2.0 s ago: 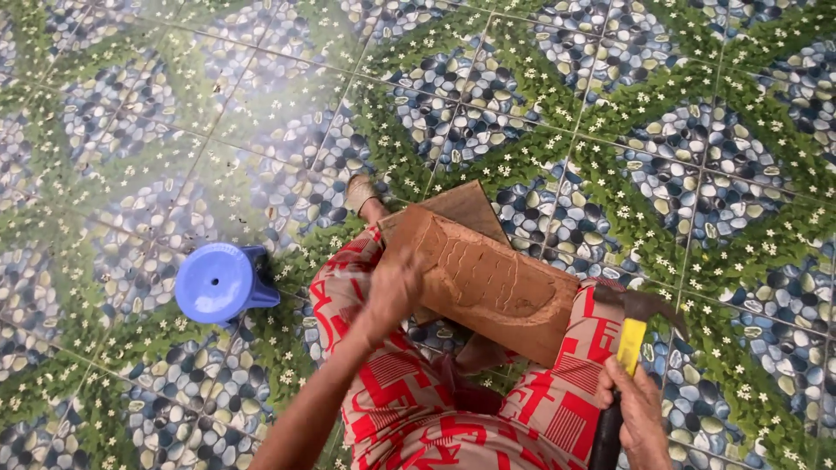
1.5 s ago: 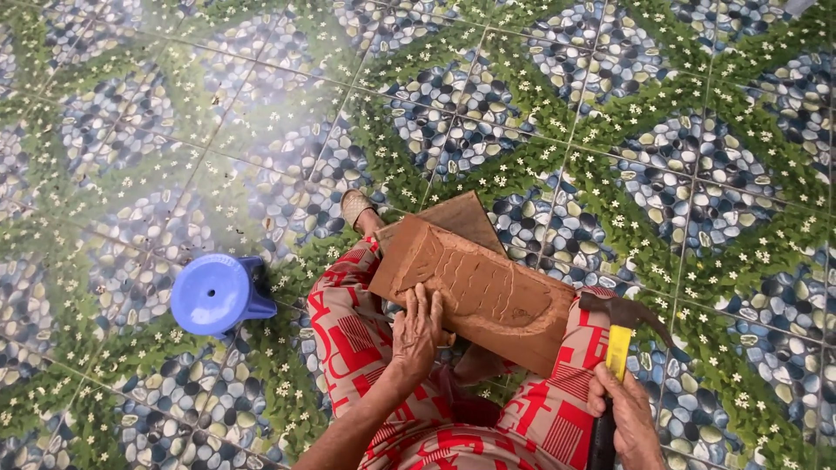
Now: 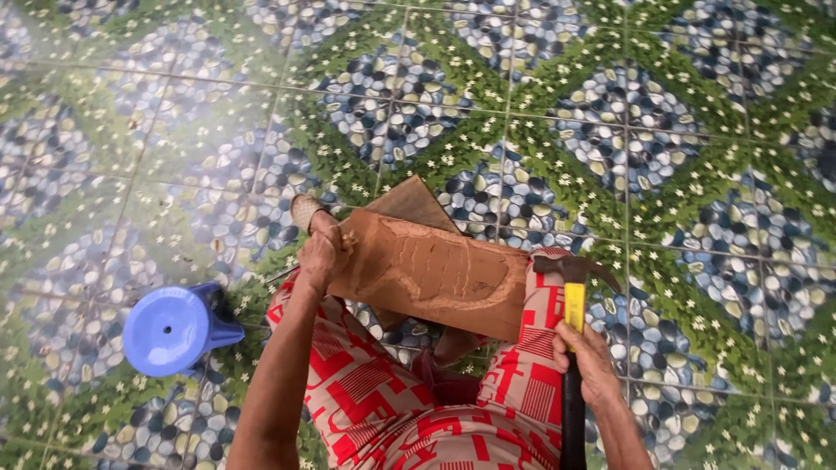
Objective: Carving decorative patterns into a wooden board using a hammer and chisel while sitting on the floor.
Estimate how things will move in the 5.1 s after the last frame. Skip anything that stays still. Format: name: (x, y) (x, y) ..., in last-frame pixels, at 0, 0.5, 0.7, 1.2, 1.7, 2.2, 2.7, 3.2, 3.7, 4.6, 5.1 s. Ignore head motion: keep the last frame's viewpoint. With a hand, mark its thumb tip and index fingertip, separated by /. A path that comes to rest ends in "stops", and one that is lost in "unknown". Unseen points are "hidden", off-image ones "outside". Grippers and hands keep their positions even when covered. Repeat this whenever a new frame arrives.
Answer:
carved reddish-brown wooden board: (430, 273) (424, 271) (424, 271) (422, 271) (429, 273) (435, 275) (425, 256) (418, 254) (417, 241) stops
claw hammer with yellow and black handle: (573, 337) (569, 336) (568, 333) (566, 337) (553, 335) (536, 336) (535, 276) (501, 225) (462, 191) (488, 257) (506, 314)
wooden-handled chisel: (317, 256) (385, 295) (391, 304) (383, 307) (334, 259) (352, 220) (338, 231) (346, 266) (382, 295) (401, 306) hidden
left hand: (344, 247)/(334, 240) (431, 315)/(430, 281) (415, 317)/(440, 281) (409, 303)/(418, 276) (347, 256)/(342, 242) (381, 218)/(381, 209) (348, 237)/(343, 231) (361, 280)/(350, 271) (393, 304)/(380, 294) (401, 304)/(399, 304) (393, 313)/(397, 298)
right hand: (558, 326)/(558, 330) (553, 328)/(553, 329) (552, 326)/(552, 327) (550, 333)/(547, 333) (534, 326)/(531, 319) (518, 337)/(519, 330) (518, 259)/(525, 255) (480, 211)/(490, 207) (439, 174)/(447, 171) (475, 243)/(477, 258) (490, 306)/(492, 310)

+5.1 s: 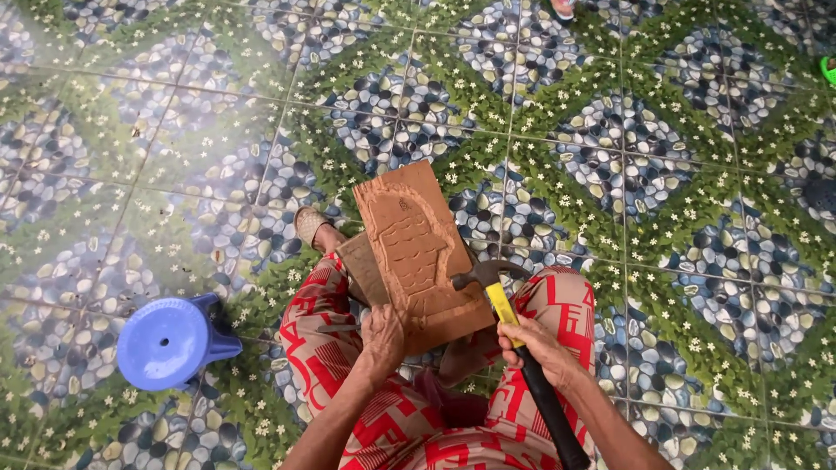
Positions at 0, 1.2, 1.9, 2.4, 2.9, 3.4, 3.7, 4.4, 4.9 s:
claw hammer with yellow and black handle: (515, 334) (507, 347) (503, 347) (502, 344) (503, 342) (550, 337) (548, 332) (548, 354) (547, 349)
wooden-handled chisel: hidden (491, 362) (504, 384) (506, 396) (518, 385) (546, 360) (542, 333) (384, 288) (366, 291)
left hand: (398, 331)/(401, 315) (520, 373)/(520, 362) (532, 385)/(529, 382) (536, 395)/(529, 394) (561, 391)/(543, 389) (581, 356)/(561, 357) (562, 337)/(552, 334) (402, 278)/(397, 285) (367, 270)/(353, 250)
right hand: (499, 326)/(501, 330) (495, 333)/(494, 333) (485, 336)/(495, 340) (486, 336)/(494, 333) (490, 335)/(497, 337) (556, 331)/(538, 341) (547, 352)/(544, 354) (539, 346)/(532, 339) (536, 345)/(529, 342)

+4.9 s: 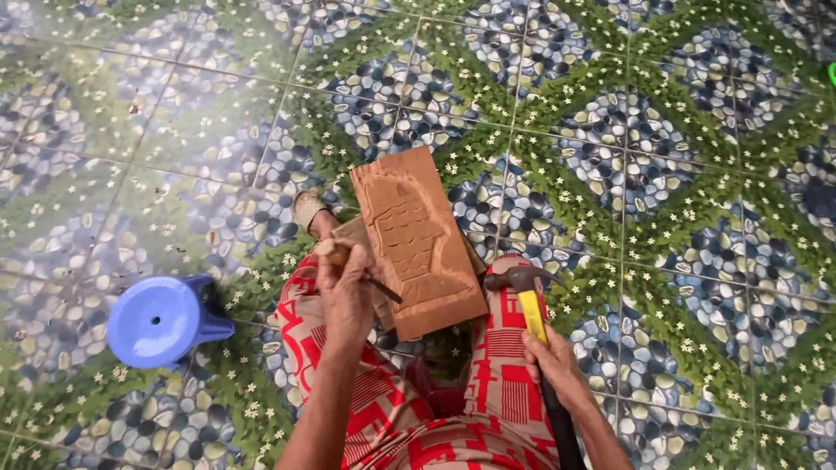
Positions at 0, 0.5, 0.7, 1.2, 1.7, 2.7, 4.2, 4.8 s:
claw hammer with yellow and black handle: (538, 339) (540, 341) (538, 341) (538, 339) (539, 339) (539, 337) (507, 306) (501, 323)
wooden-handled chisel: (358, 272) (383, 261) (383, 260) (386, 261) (379, 262) (381, 274) (407, 289) (405, 292)
left hand: (359, 250)/(346, 229) (361, 229)/(376, 235) (355, 225)/(377, 233) (357, 230)/(377, 230) (377, 225)/(372, 242) (402, 258)/(378, 281) (431, 283)/(413, 296) (427, 288)/(397, 308)
right hand: (528, 336)/(521, 333) (526, 336)/(522, 333) (527, 335)/(521, 332) (526, 334)/(521, 333) (525, 335)/(522, 335) (524, 335)/(522, 335) (498, 322)/(498, 298) (486, 332)/(483, 302)

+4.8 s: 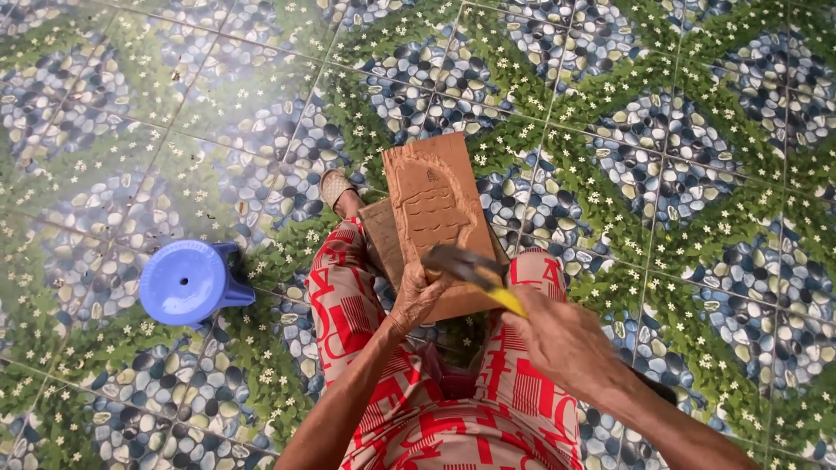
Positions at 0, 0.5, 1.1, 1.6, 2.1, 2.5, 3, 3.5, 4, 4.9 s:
carved reddish-brown wooden board: (441, 226) (441, 226) (441, 226) (441, 226) (441, 234) (440, 237) (449, 235) (522, 248) (515, 267) (501, 294)
claw hammer with yellow and black handle: (526, 313) (528, 305) (584, 313) (553, 266) (509, 195) (474, 189) (496, 185) (636, 318) (621, 368) (611, 379)
wooden-handled chisel: (431, 274) (434, 273) (436, 273) (432, 271) (392, 309) (406, 341) (403, 325) (396, 218) (433, 202) (436, 194)
left hand: (452, 272)/(422, 289) (458, 273)/(452, 276) (459, 269)/(431, 279) (461, 269)/(437, 281) (405, 287)/(406, 292) (416, 322)/(398, 329) (422, 308)/(408, 309) (418, 231)/(422, 210) (449, 204)/(438, 200) (445, 202)/(441, 194)
right hand: (509, 320)/(510, 291) (518, 313)/(521, 295) (567, 321)/(565, 289) (533, 280)/(539, 275) (494, 192)/(495, 186) (457, 180)/(465, 176) (481, 180)/(487, 173) (610, 303)/(628, 293) (599, 364)/(606, 352) (588, 379)/(597, 366)

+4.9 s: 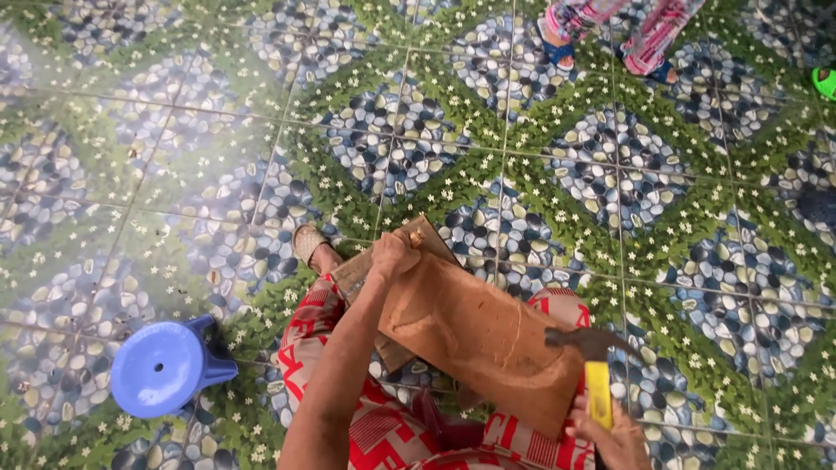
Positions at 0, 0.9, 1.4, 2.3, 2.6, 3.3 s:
carved reddish-brown wooden board: (479, 337) (480, 327) (482, 332) (475, 330) (470, 346) (459, 346)
claw hammer with yellow and black handle: (600, 409) (570, 412) (571, 421) (554, 332) (555, 352) (540, 370)
wooden-handled chisel: (402, 244) (407, 237) (414, 239) (362, 262) (353, 282) (394, 263)
left hand: (412, 252)/(407, 243) (416, 248)/(404, 240) (434, 248)/(426, 238) (375, 234)/(376, 237) (359, 250)/(356, 255) (411, 246)/(406, 250)
right hand: (577, 414)/(584, 396) (558, 421)/(560, 411) (561, 433)/(561, 412) (541, 342)/(547, 321) (529, 358)/(540, 332) (518, 372)/(528, 360)

